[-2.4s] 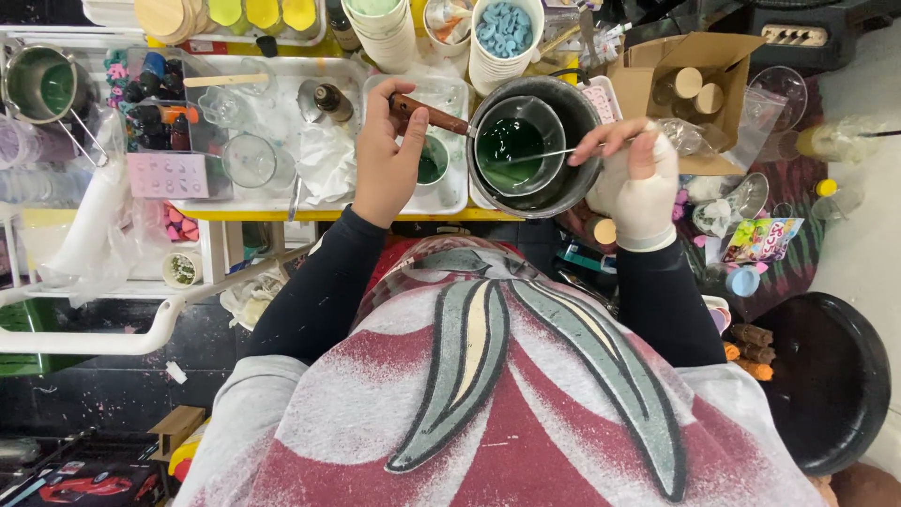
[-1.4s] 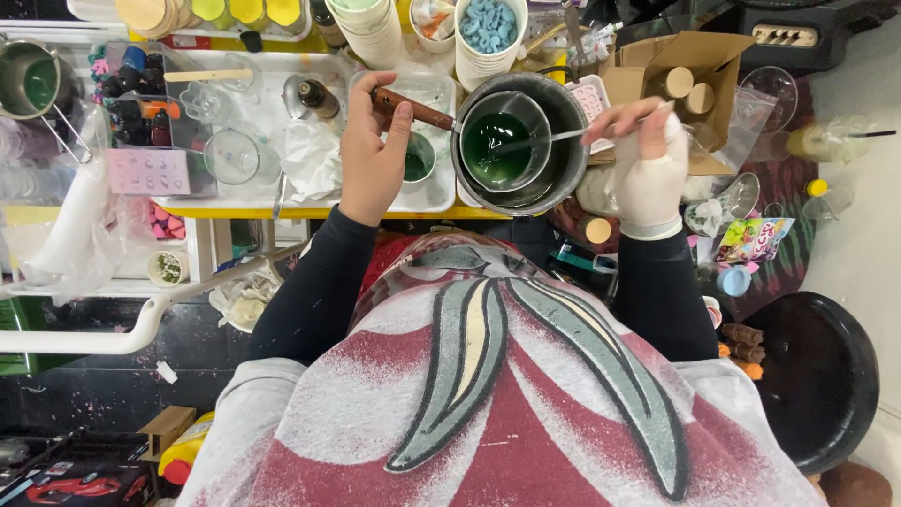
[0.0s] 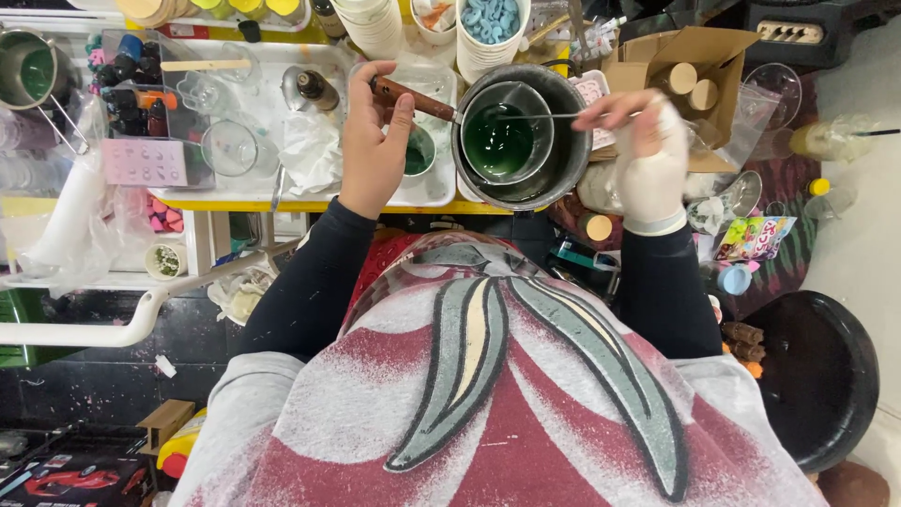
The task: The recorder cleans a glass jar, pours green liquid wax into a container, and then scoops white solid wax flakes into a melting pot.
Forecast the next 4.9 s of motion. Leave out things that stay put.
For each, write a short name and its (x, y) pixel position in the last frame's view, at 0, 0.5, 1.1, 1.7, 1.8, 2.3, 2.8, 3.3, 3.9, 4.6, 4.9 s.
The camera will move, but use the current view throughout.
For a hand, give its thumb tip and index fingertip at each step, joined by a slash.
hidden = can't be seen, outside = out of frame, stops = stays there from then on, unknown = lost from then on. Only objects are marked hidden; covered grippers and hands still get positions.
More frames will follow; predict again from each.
small steel melting pot with wooden handle: (507, 134) (508, 133) (510, 129) (506, 126) (506, 126) (506, 126) (506, 126) (515, 124) (529, 123) (530, 108) (529, 110)
long metal stirring rod: (570, 115) (575, 132) (558, 135) (570, 129) (575, 129) (599, 126) (607, 136) (617, 150) (635, 159) (651, 154) (645, 154)
paper cup of green wax: (417, 151) (417, 151) (417, 151) (417, 151) (417, 151) (407, 146) (398, 155) (412, 142) stops
left hand: (409, 98)/(391, 67) (412, 99)/(395, 67) (413, 99)/(394, 65) (413, 126)/(357, 58) (420, 160)/(360, 75) (413, 187)/(416, 122) (415, 197)/(396, 136) (442, 119)/(434, 74) (464, 131)/(446, 117) (465, 130)/(440, 129) (463, 129)/(440, 131)
right hand: (656, 109)/(613, 123) (667, 109)/(623, 129) (641, 122)/(604, 141) (663, 132)/(622, 140) (668, 134)/(628, 140) (715, 139)/(666, 147) (711, 155)/(666, 155) (730, 162)/(675, 165) (749, 176)/(705, 172) (777, 174)/(728, 174) (764, 170)/(716, 170)

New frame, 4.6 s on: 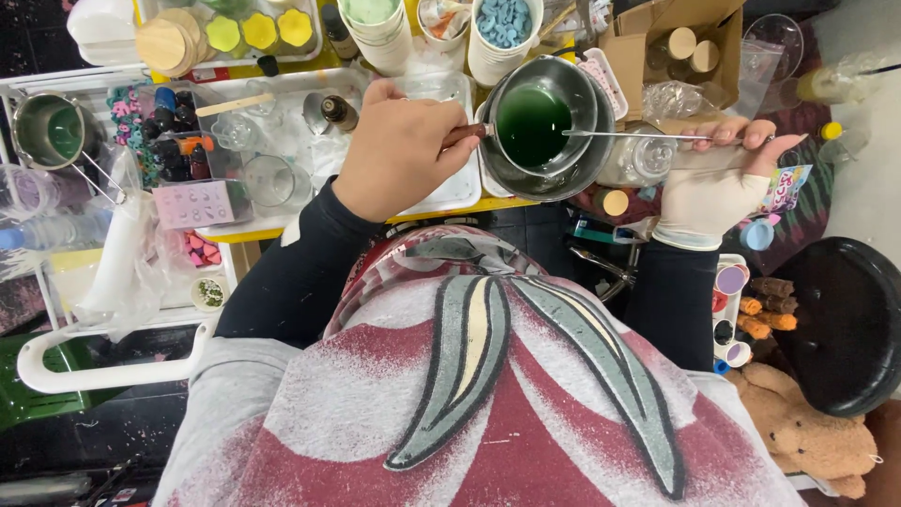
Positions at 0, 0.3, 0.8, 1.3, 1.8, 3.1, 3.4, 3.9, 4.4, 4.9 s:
small steel melting pot with wooden handle: (543, 117) (542, 118) (543, 132) (553, 181) (600, 150) (536, 179) (498, 175) (570, 153) (537, 175) (425, 145)
long metal stirring rod: (664, 137) (658, 138) (661, 139) (674, 148) (726, 163) (674, 149) (659, 145) (686, 138) (647, 148) (545, 147)
left hand: (476, 141)/(451, 143) (474, 140)/(452, 144) (471, 149)/(454, 153) (475, 198)/(453, 206) (516, 174)/(500, 177) (454, 203)/(439, 203) (418, 212)/(408, 211) (495, 184)/(476, 184) (461, 200)/(449, 201) (364, 193)/(360, 184)
right hand: (800, 143)/(747, 149) (785, 140)/(734, 146) (786, 136)/(733, 148) (801, 148)/(746, 161) (882, 175)/(813, 188) (819, 143)/(755, 162) (805, 130)/(742, 163) (832, 136)/(769, 150) (774, 135)/(718, 153) (674, 155)/(624, 176)

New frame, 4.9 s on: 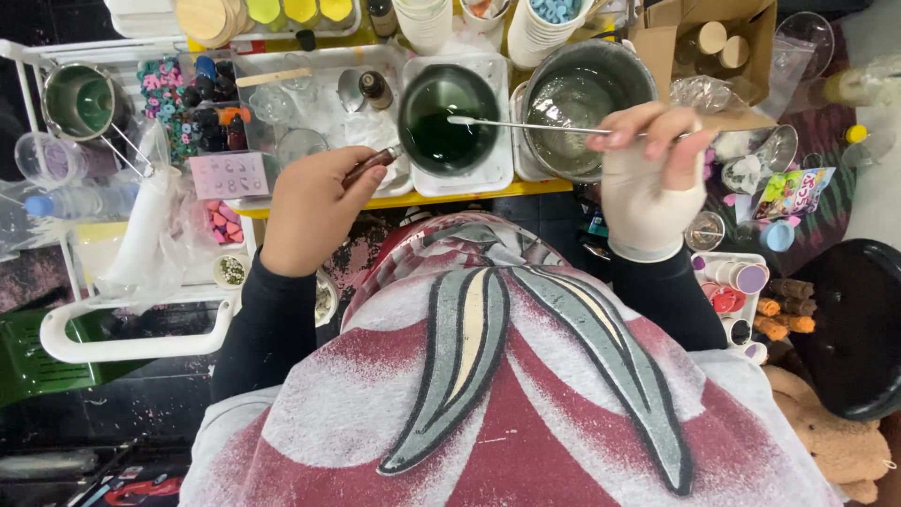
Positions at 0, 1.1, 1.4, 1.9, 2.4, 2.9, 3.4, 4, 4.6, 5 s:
small steel melting pot with wooden handle: (448, 120) (421, 120) (429, 124) (432, 127) (437, 137) (430, 135) (423, 126) (425, 126) (432, 135) (406, 122)
long metal stirring rod: (570, 128) (494, 150) (494, 153) (496, 165) (489, 175) (483, 180) (472, 184) (473, 186) (452, 193) (468, 188)
left hand: (381, 171)/(377, 162) (378, 188)/(370, 168) (380, 190)/(373, 169) (379, 190)/(372, 167) (377, 192)/(375, 169) (371, 187)/(368, 164) (365, 185)/(362, 163) (368, 187)/(364, 165) (372, 190)/(370, 169) (356, 191)/(350, 171)
right hand: (707, 139)/(651, 161) (550, 187)/(532, 187) (541, 197)/(530, 195) (536, 205)/(525, 201) (517, 229)/(513, 209) (499, 239)/(501, 218) (490, 260)/(494, 226) (506, 240)/(505, 225) (465, 251)/(470, 222) (485, 239)/(488, 219)

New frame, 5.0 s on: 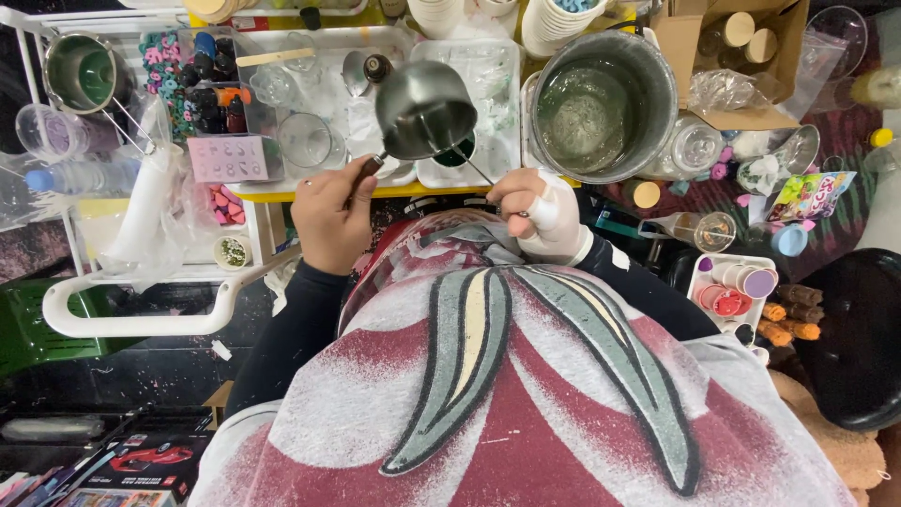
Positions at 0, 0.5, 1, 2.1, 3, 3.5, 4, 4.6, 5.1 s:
small steel melting pot with wooden handle: (425, 110) (458, 60) (608, 109) (560, 115) (559, 112) (603, 68) stops
long metal stirring rod: (487, 180) (659, 143) (766, 143) (627, 104) (613, 104) (662, 56) stops
clear jar of white wax flakes: (687, 148) (687, 148) (687, 148) (687, 148) (687, 148) (687, 148) (687, 148) (687, 148) (832, 63)
clear round jar lid: (695, 146) (695, 146) (695, 146) (695, 146) (695, 146) (695, 146) (695, 146) (695, 146) (713, 122)
left hand: (373, 179)/(367, 159) (380, 139)/(371, 137) (528, 129)/(508, 128) (471, 80)/(459, 45) (480, 91)/(432, 36) (449, 128)/(420, 102) (596, 229)/(598, 228) (678, 175)/(678, 176) (672, 162)/(673, 160)
right hand: (504, 234)/(507, 214) (815, 208)/(744, 179) outside/(849, 170) (747, 76)/(702, 85) (669, 80)/(664, 55) (727, 92)/(723, 54) (725, 193)/(708, 191) (684, 152)/(714, 136) (698, 131)/(724, 101)

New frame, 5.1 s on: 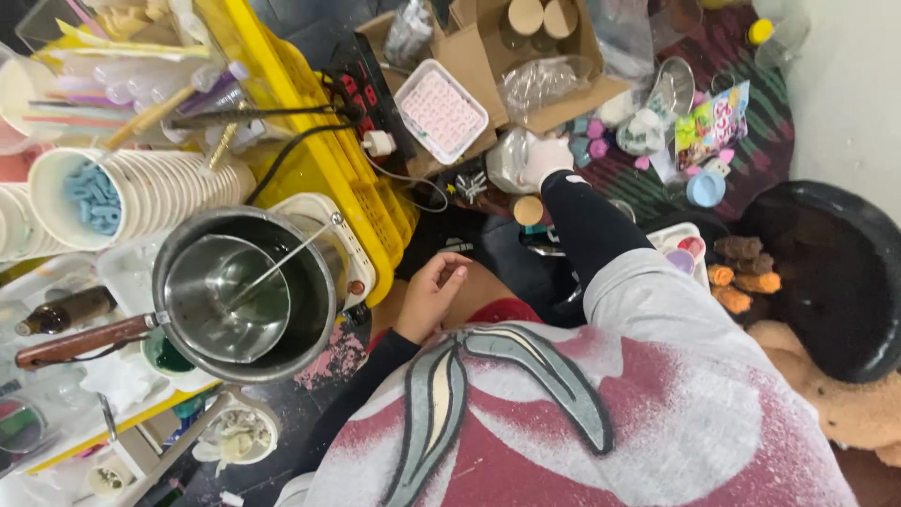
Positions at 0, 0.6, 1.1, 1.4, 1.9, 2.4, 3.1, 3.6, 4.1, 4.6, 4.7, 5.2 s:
clear jar of white wax flakes: (518, 161) (520, 168) (551, 236) (523, 285) (467, 400) (237, 482) (197, 482) outside outside outside outside outside
clear round jar lid: (536, 158) (544, 165) (591, 247) (575, 308) (568, 428) outside outside outside outside (103, 424) (104, 417) (145, 384)
left hand: (463, 270)/(467, 263) (464, 249)/(468, 245) (481, 185)/(506, 190) (480, 212)/(528, 224) (380, 323)/(431, 328) (170, 367)/(239, 368) (244, 373)/(265, 340) (212, 401)/(242, 360) (220, 395)/(249, 366) (153, 437)/(197, 397) (140, 444)/(183, 393) (121, 437)/(159, 403)
right hand: (521, 177)/(533, 136) (531, 207)/(521, 147) (592, 306)/(553, 233) (580, 369)/(546, 286) (559, 455)/(572, 398) outside outside outside outside (60, 452)/(57, 393) (64, 409)/(53, 385) outside

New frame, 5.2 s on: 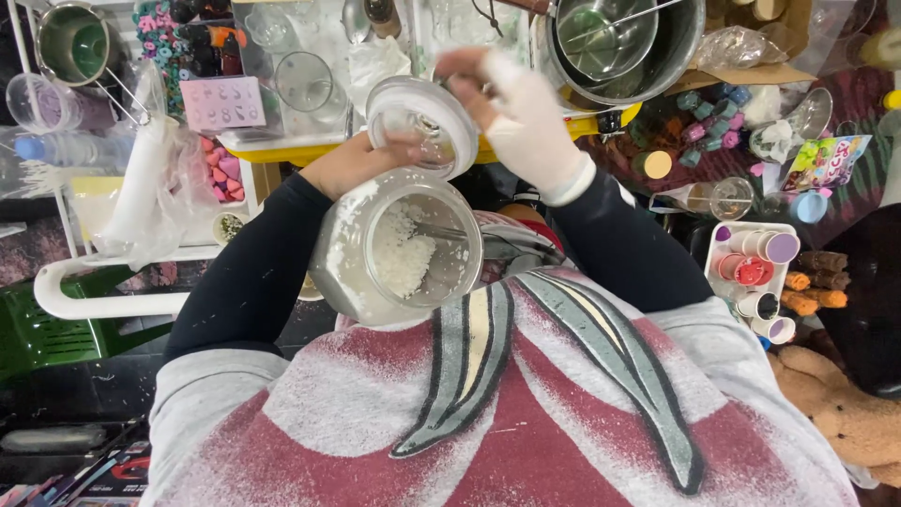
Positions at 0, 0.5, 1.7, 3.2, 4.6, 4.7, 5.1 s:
clear jar of white wax flakes: (394, 249) (385, 237) (396, 231) (429, 216) (422, 214) stops
clear round jar lid: (421, 128) (423, 123) (440, 113) (451, 96) stops
metal spoon: (439, 231) hidden hidden (480, 191) stops
left hand: (411, 153)/(424, 149) (410, 146)/(434, 154) (415, 133)/(435, 143) (432, 123)/(452, 130) (429, 121)/(446, 130) stops
right hand: (449, 98)/(436, 82) (445, 239)/(453, 234) (429, 224)/(431, 216) (497, 169)/(506, 157) (503, 159)/(508, 145) stops

